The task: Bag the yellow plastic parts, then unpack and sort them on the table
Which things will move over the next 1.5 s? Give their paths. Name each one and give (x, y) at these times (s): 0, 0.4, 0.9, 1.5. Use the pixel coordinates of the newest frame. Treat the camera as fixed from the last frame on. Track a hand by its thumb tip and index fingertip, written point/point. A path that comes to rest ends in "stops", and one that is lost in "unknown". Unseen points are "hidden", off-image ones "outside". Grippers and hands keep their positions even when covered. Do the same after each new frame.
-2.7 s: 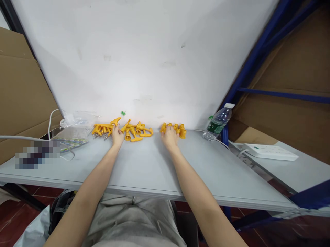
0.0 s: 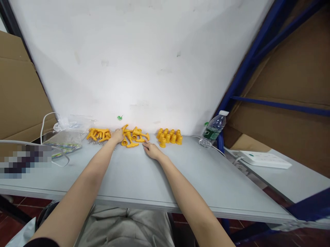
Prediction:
right hand: (145, 148)/(141, 144) (145, 148)/(140, 144) (145, 148)/(141, 144) (134, 136)/(130, 133)

